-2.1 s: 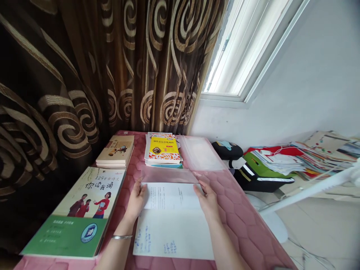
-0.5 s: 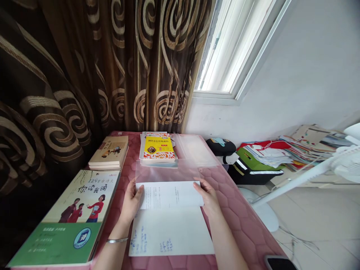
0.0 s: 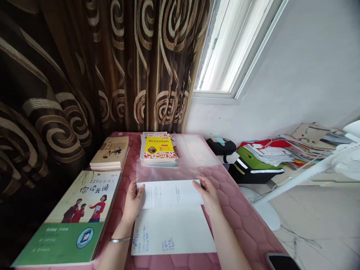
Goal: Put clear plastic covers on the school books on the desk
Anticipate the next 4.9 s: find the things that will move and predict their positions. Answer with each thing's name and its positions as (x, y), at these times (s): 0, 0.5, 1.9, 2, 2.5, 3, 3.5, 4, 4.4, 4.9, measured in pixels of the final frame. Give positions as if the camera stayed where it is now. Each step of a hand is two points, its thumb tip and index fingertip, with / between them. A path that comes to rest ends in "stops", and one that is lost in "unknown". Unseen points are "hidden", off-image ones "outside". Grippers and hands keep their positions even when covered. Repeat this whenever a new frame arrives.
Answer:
right hand: (193, 182)/(196, 178) (197, 185)/(201, 186) (197, 184)/(197, 192) stops

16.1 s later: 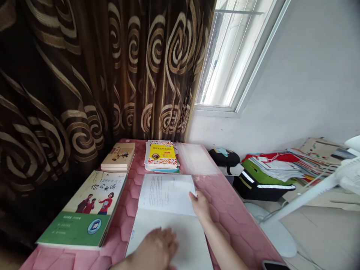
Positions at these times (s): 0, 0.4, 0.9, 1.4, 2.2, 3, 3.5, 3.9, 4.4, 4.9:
left hand: (175, 254)/(179, 230) (175, 221)/(174, 202) (168, 210)/(168, 195) (169, 189)/(168, 177) (157, 182)/(151, 173) (167, 189)/(167, 178) (151, 183)/(149, 174) (169, 189)/(169, 179) (163, 186)/(159, 175) (150, 201)/(149, 190)
right hand: (191, 192)/(191, 196) (192, 193)/(192, 183) (175, 205)/(177, 194) (178, 203)/(179, 193) (180, 184)/(186, 178) (166, 183)/(167, 177) (180, 186)/(186, 178) (178, 185)/(184, 179) (173, 184)/(180, 177) (179, 185)/(182, 179)

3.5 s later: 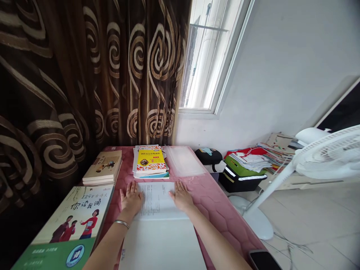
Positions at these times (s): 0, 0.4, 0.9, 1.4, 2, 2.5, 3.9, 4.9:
left hand: (140, 192)/(138, 183) (160, 197)/(159, 186) (153, 194)/(149, 183) (140, 213)/(138, 201) (141, 215)/(138, 204) (140, 215)/(138, 204) (139, 214)/(138, 203) (188, 211)/(181, 198)
right hand: (170, 191)/(176, 183) (169, 191)/(174, 183) (164, 190)/(170, 182) (169, 190)/(172, 184) (136, 182)/(142, 183) (134, 195)/(139, 195) (151, 205)/(150, 197) (179, 183)/(182, 185)

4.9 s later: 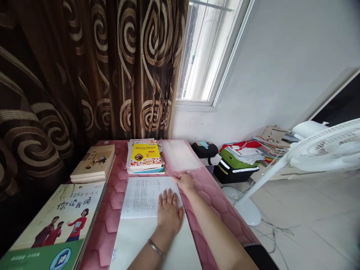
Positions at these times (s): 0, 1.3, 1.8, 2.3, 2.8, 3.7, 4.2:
open school book with white pages: (153, 219) (153, 219) (153, 219) (153, 219) (153, 219) (155, 221) (165, 220)
clear plastic book cover: (152, 197) (152, 197) (152, 197) (152, 197) (152, 197) (155, 199) (185, 211)
right hand: (174, 178)/(178, 180) (177, 191)/(180, 185) (175, 177)/(178, 179) (174, 183)/(177, 182) (159, 188)/(156, 185) (157, 188)/(161, 185) (192, 192)/(201, 196)

